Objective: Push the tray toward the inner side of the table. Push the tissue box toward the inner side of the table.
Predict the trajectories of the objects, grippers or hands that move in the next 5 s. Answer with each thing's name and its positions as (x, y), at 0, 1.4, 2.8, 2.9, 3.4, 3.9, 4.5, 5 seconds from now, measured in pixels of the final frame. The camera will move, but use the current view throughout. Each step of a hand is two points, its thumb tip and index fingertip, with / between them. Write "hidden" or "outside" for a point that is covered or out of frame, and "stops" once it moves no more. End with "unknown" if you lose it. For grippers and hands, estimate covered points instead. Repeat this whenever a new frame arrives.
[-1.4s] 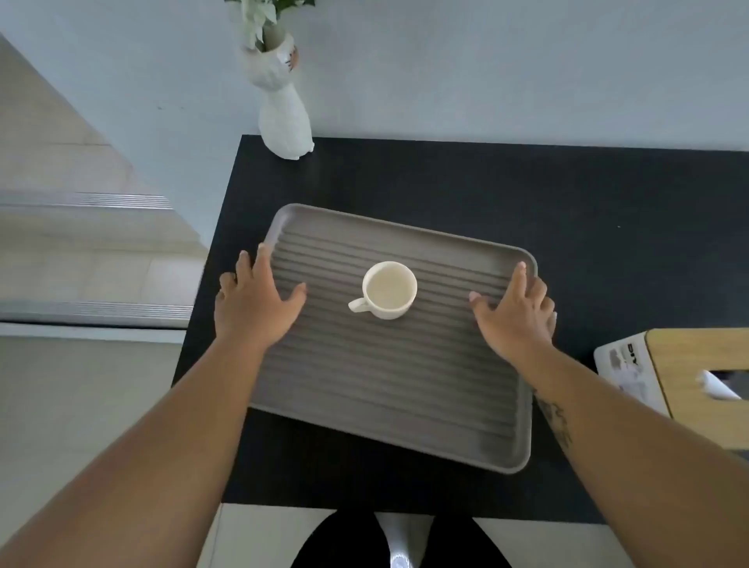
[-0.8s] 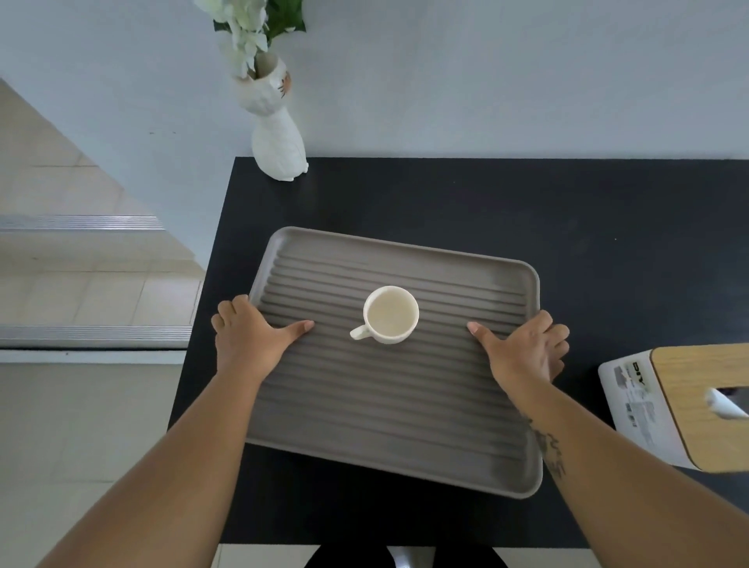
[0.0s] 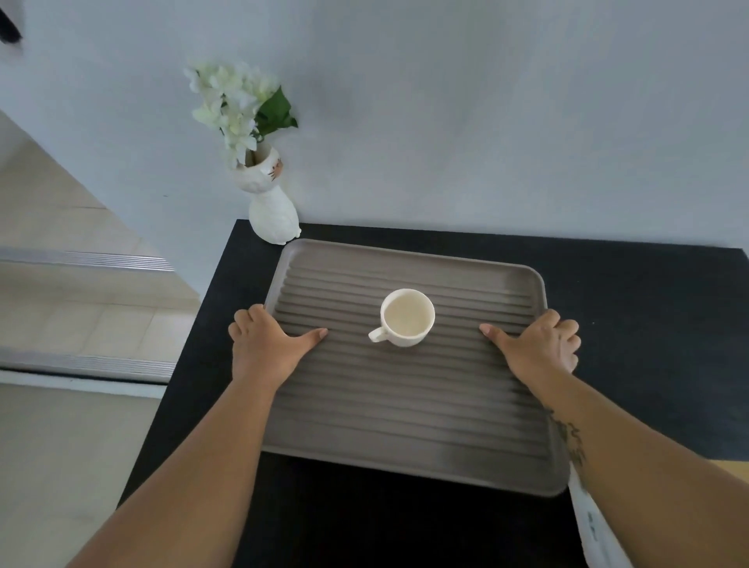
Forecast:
gray ribbed tray: (410, 361) (415, 291) stops
white tissue box with wooden lid: (667, 527) (667, 527) (667, 527) (667, 527) (667, 527) (667, 527) outside outside
small white cup: (406, 317) (419, 259) stops
left hand: (327, 330)/(265, 309) (354, 288)/(318, 255) (432, 330)/(414, 259) (448, 339)/(431, 263) (600, 436)/(553, 328) outside/(701, 450) outside/(707, 434) (714, 399)/(711, 268)
right hand: (482, 324)/(546, 320) (481, 287)/(517, 257) (506, 337)/(547, 269) (523, 346)/(565, 275) (650, 428)/(675, 332) outside outside outside

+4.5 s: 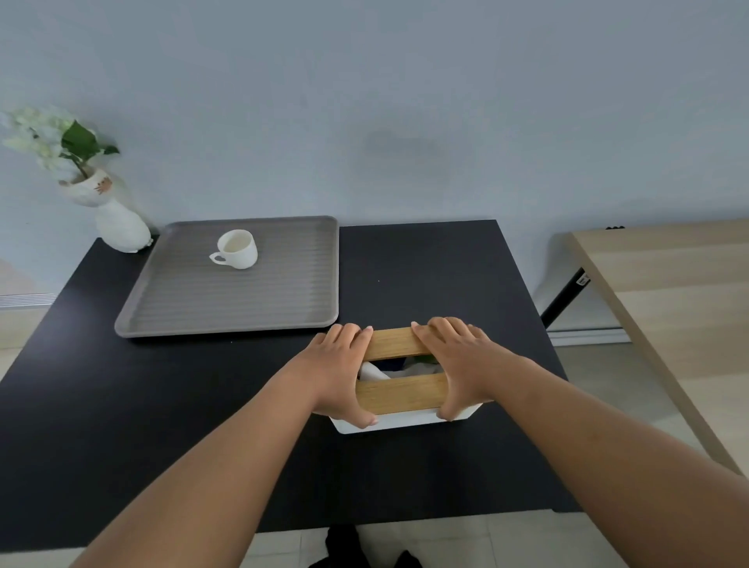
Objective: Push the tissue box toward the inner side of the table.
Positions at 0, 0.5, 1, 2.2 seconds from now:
white tissue box with wooden lid: (404, 376) (402, 270) (404, 231) (390, 229)
left hand: (380, 417)/(376, 321) (372, 295)/(375, 215) (380, 243)/(381, 184) (369, 222)/(353, 206)
right hand: (436, 412)/(412, 319) (424, 297)/(411, 216) (424, 246)/(410, 183) (403, 220)/(413, 205)

